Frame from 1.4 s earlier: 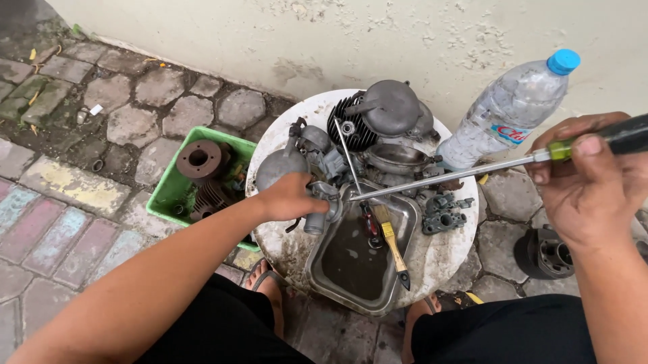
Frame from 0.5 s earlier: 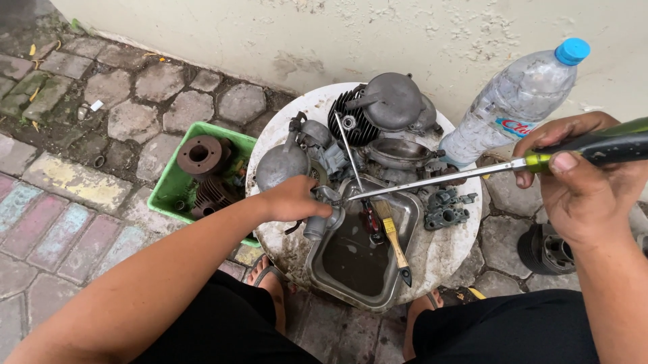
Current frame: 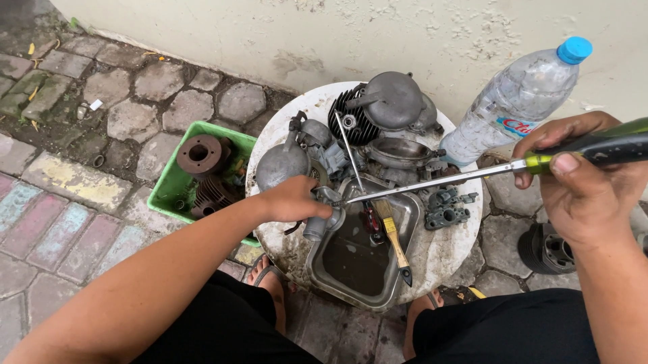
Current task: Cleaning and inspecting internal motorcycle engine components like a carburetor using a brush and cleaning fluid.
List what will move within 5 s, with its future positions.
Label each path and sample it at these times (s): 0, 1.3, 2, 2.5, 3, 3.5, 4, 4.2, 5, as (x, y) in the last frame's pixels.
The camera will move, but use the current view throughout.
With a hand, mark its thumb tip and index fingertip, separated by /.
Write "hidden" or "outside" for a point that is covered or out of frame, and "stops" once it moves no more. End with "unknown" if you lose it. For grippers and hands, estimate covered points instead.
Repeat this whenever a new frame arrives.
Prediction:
right hand: (555, 158)/(552, 144) (555, 159)/(552, 145) (558, 158)/(560, 144) (560, 160)/(564, 144) (560, 159)/(559, 146) (560, 157)/(562, 143) (556, 153)/(560, 140) (563, 148)/(562, 138) (563, 138)/(555, 133)

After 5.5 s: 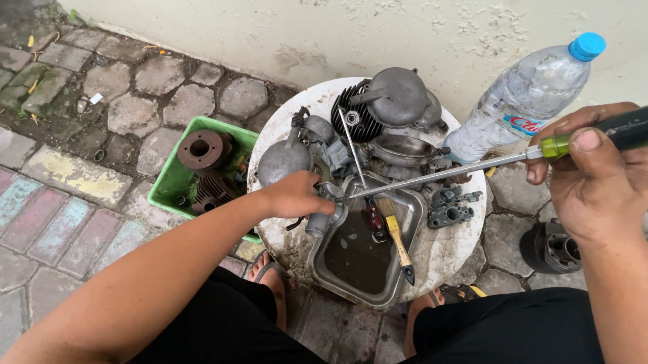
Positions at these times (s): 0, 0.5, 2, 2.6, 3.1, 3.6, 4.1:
long screwdriver with green-black handle: (505, 160) (503, 158) (521, 152) (525, 155) (523, 155) (523, 154) (517, 157)
small grey metal carburetor: (325, 208) (326, 209) (344, 224) (342, 221) stops
left hand: (334, 210)/(317, 174) (336, 210)/(319, 179) (353, 221)/(339, 193) (353, 215)/(335, 203) (350, 216)/(334, 184) stops
right hand: (577, 136)/(569, 130) (574, 134)/(566, 129) (645, 121)/(644, 67) outside/(598, 114) outside/(602, 115) outside/(602, 117) (643, 128)/(590, 121)

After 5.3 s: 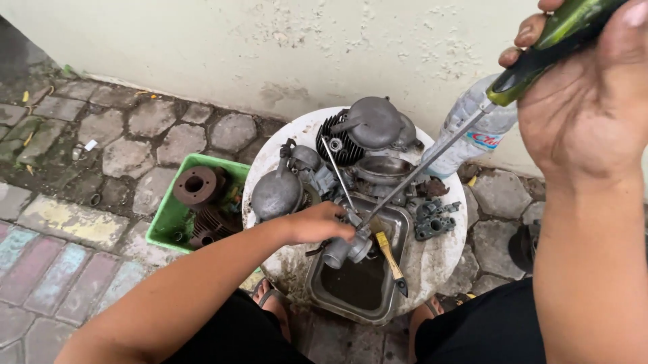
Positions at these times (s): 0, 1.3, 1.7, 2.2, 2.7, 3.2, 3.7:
long screwdriver with green-black handle: (484, 109) (500, 136) (491, 133) (485, 132) (488, 135) (480, 137) (487, 147)
left hand: (354, 238)/(348, 210) (354, 235)/(343, 209) (351, 243)/(347, 234) (353, 237)/(342, 214) (351, 234)/(345, 233) (349, 234)/(340, 219) (348, 238)/(339, 216)
right hand: (636, 13)/(570, 1) (608, 56)/(601, 35) (563, 71)/(582, 39) (562, 77)/(551, 53) (564, 75)/(575, 47) (568, 88)/(558, 54) (623, 97)/(601, 35)

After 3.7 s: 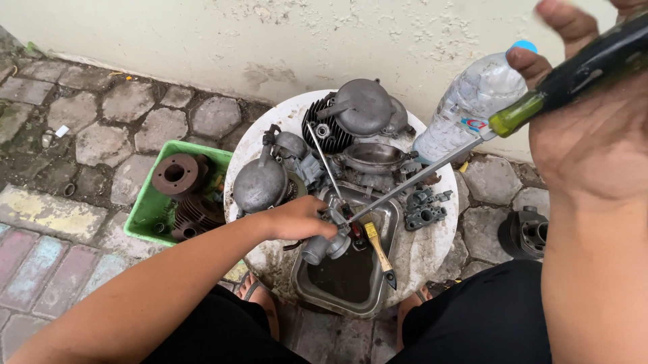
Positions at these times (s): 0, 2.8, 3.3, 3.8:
long screwdriver with green-black handle: (486, 136) hidden (518, 157) (520, 156)
left hand: (334, 234)/(326, 208) (334, 227)/(323, 192) stops

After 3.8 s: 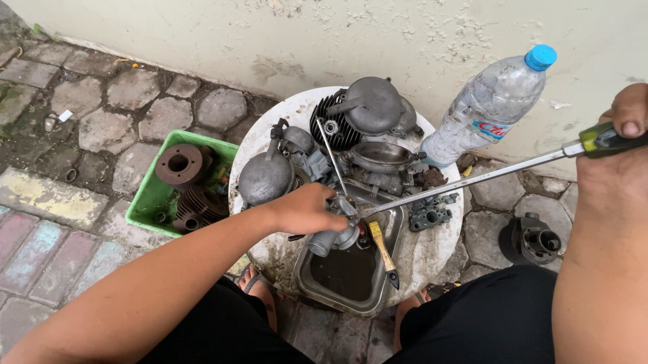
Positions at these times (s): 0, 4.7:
long screwdriver with green-black handle: (534, 162) (532, 177)
right hand: outside outside/(645, 155)

